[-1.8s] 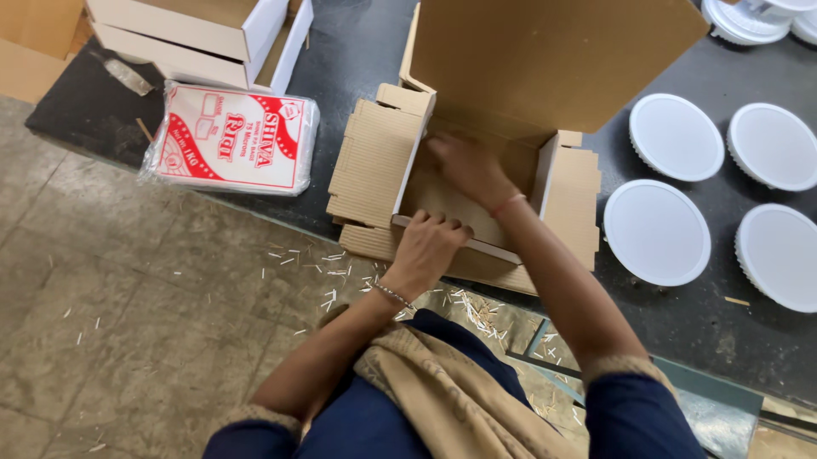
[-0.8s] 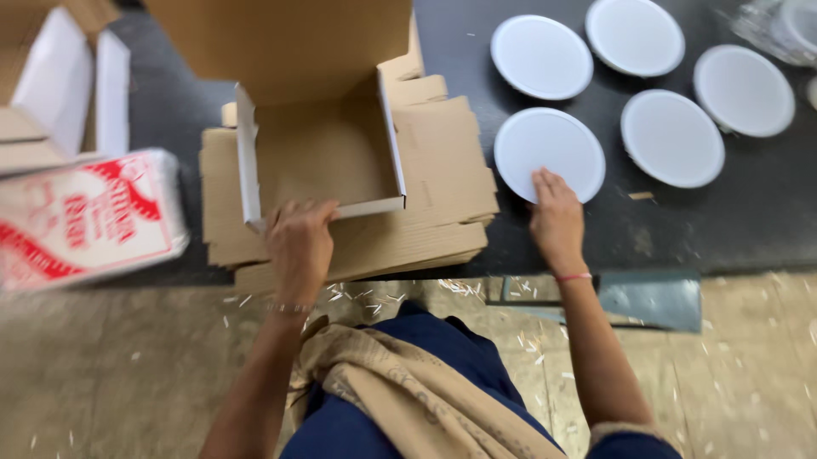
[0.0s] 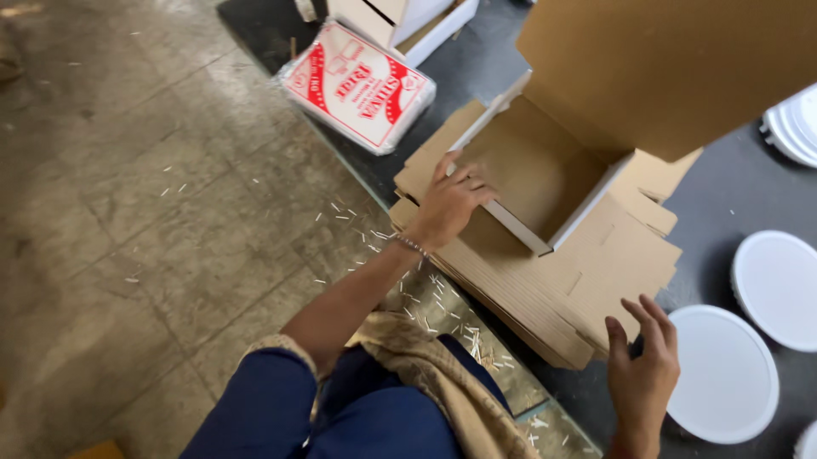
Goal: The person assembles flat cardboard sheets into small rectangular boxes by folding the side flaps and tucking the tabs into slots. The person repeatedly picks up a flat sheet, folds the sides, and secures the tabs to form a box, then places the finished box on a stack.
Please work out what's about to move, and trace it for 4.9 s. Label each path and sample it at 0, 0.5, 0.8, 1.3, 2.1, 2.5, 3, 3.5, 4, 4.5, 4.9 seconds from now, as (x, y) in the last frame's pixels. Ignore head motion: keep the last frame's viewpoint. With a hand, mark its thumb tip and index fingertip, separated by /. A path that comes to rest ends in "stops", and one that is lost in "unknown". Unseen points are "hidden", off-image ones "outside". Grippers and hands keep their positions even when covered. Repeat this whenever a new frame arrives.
white and brown cardboard box: (543, 159) (420, 55) outside outside stops
foldable cardboard box sheet: (581, 261) (581, 261) (581, 261) (581, 261) (581, 261) (526, 215) (538, 213) (541, 211) (539, 212) (544, 212) (538, 226)
left hand: (477, 199)/(495, 197) (353, 99)/(371, 97) (348, 15)/(369, 22) outside (402, 173)/(399, 151) (406, 170)/(400, 150) (409, 161)/(407, 137) (441, 197)/(452, 172) (502, 279)/(511, 235) (520, 139)/(508, 140) (520, 166)/(522, 127)
right hand: (610, 321)/(628, 303) (573, 291)/(584, 275) (552, 271)/(560, 257) (535, 282)/(546, 270) (498, 295)/(509, 288) (574, 334)/(620, 336) (632, 347)/(670, 340) (595, 322)/(601, 307) (506, 263)/(543, 256) (637, 241)/(624, 235) (608, 239)/(638, 239)

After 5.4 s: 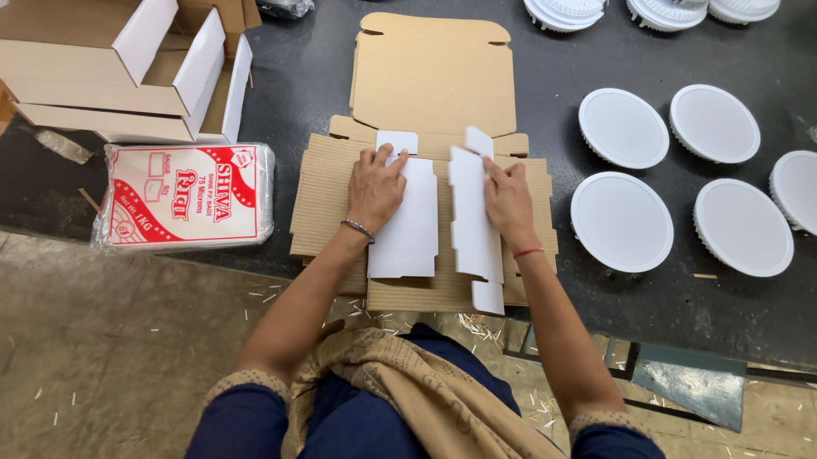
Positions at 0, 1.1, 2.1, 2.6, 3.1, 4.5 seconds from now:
left hand: (401, 175)/(405, 152) (289, 254)/(305, 254) (393, 277)/(394, 250) (333, 138)/(355, 132) (337, 135)/(376, 148) (375, 181)/(371, 179)
right hand: (487, 178)/(485, 159) (604, 268)/(568, 271) (446, 311)/(435, 283) (482, 283)/(470, 272) (474, 304)/(463, 298) (483, 300)/(475, 258)

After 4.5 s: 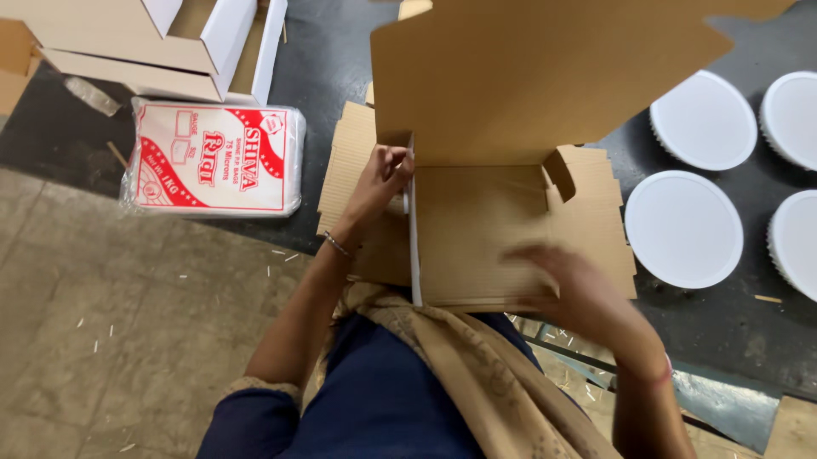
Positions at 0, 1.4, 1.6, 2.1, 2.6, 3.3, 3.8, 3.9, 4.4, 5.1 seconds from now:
foldable cardboard box sheet: (483, 204) (514, 152) (524, 158) (518, 158) (525, 156) (452, 148) (457, 143) (467, 147) (475, 145) (476, 144)
left hand: (409, 158)/(404, 154) (427, 190)/(398, 173) (487, 248)/(490, 209) (490, 223)/(481, 212) (485, 216)/(473, 208) (461, 242)/(451, 209) (425, 218)/(426, 216) (412, 213)/(414, 213) (430, 209)/(431, 208) (477, 255)/(457, 208)
right hand: (515, 303)/(511, 256) (492, 241)/(488, 215) (528, 245)/(519, 223) (497, 233)/(501, 220) (492, 230)/(502, 221) (566, 254)/(540, 214) (525, 252)/(504, 241) (510, 265)/(502, 252) (544, 272)/(546, 208) (566, 230)/(528, 198)

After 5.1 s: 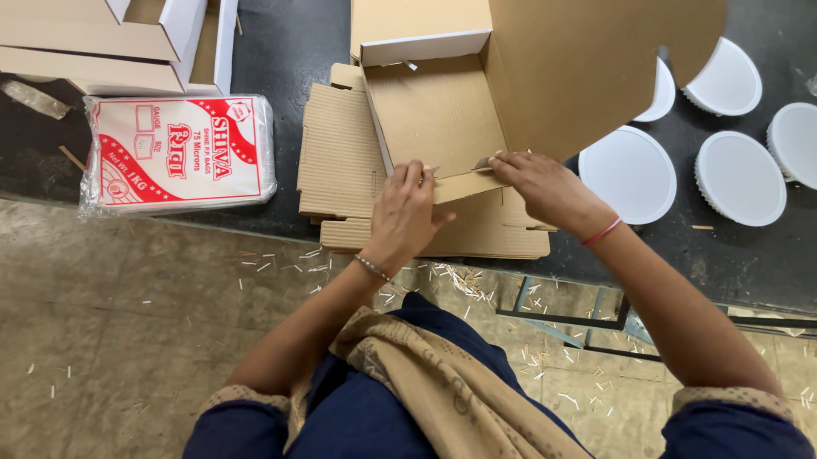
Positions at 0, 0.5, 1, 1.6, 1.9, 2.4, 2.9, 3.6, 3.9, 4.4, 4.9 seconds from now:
foldable cardboard box sheet: (440, 115) (440, 111) (439, 106) (437, 95) (434, 105) (434, 107) (434, 106) (486, 133) (496, 129) (452, 127) (109, 38)
tiny white cardboard strip: (411, 65) (411, 65) (411, 65) (411, 65) (411, 65) (411, 65) (411, 65) (441, 164) (436, 182) (428, 216) (417, 259)
left hand: (455, 216)/(431, 175) (438, 190)/(431, 184) (435, 177)/(429, 166) (433, 156)/(435, 132) (445, 181)/(430, 149) (454, 177)/(430, 169) (456, 173)/(441, 176) (459, 222)/(467, 198) (454, 213)/(450, 196) (403, 210)/(386, 204) (67, 156)/(2, 148)
right hand: (530, 185)/(493, 161) (531, 177)/(494, 164) (524, 158)/(493, 153) (492, 141)/(475, 121) (474, 179)/(473, 140) (466, 176)/(473, 156) (459, 174)/(472, 158) (451, 166)/(450, 146) (444, 154)/(437, 151) (496, 184)/(489, 182) (451, 240)/(445, 238)

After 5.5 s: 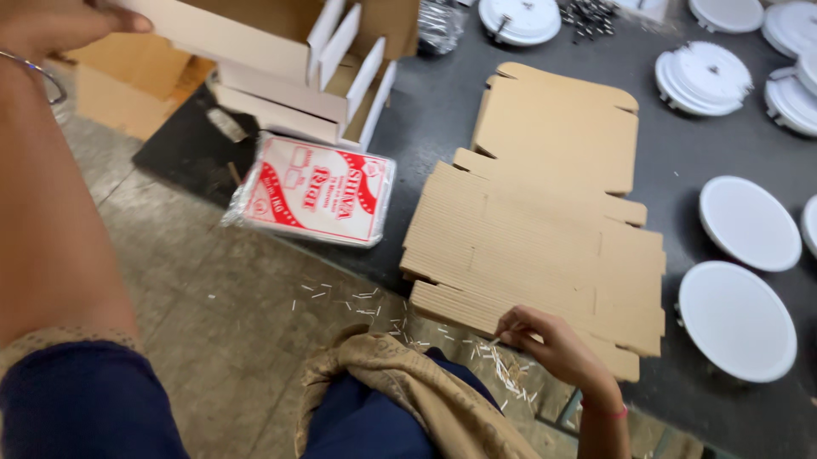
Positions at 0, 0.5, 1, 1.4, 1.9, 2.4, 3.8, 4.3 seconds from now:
foldable cardboard box sheet: (243, 19) (258, 20) (280, 32) stops
foldable cardboard box sheet: (536, 236) (536, 236) (536, 236) (536, 236) (533, 254) (553, 244) (545, 238) (535, 247)
left hand: (152, 24)/(145, 28) (212, 29)/(193, 6) (419, 251)/(405, 221) (413, 252)/(398, 226) (412, 249)/(396, 228) (421, 260)/(419, 238) (500, 199)/(481, 188) (504, 197)/(470, 176)
right hand: (504, 337)/(501, 332) (582, 379)/(571, 360) (611, 310)/(639, 287) (500, 392)/(491, 350) (635, 332)/(664, 323) (670, 342)/(666, 329) (622, 241)/(606, 235) (605, 249)/(617, 233)

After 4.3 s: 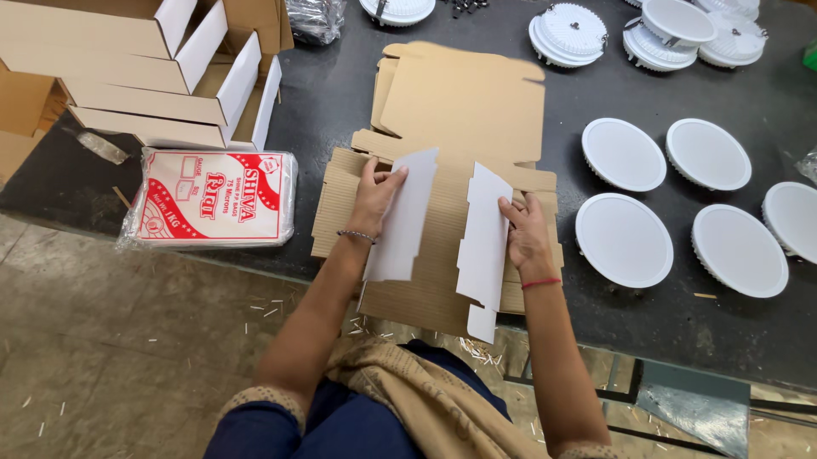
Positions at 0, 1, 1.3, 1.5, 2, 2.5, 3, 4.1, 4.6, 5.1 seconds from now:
foldable cardboard box sheet: (444, 210) (449, 212) (441, 210) (445, 208) (448, 213) (449, 215) (440, 216) (460, 208) (455, 240) (450, 239)
left hand: (405, 168)/(375, 156) (429, 178)/(425, 170) (419, 148)/(412, 162) (404, 132)/(407, 156) (374, 127)/(393, 149) (406, 321)/(396, 294) (416, 319)/(418, 276) (393, 254)/(398, 228) (375, 171)/(394, 185) (369, 183)/(385, 188)
right hand: (500, 197)/(512, 183) (467, 188)/(480, 175) (463, 182)/(466, 179) (484, 147)/(487, 164) (578, 153)/(531, 170) (534, 314)/(525, 311) (464, 338)/(479, 311) (483, 295)/(467, 284) (483, 351)/(474, 336) (543, 234)/(538, 219)

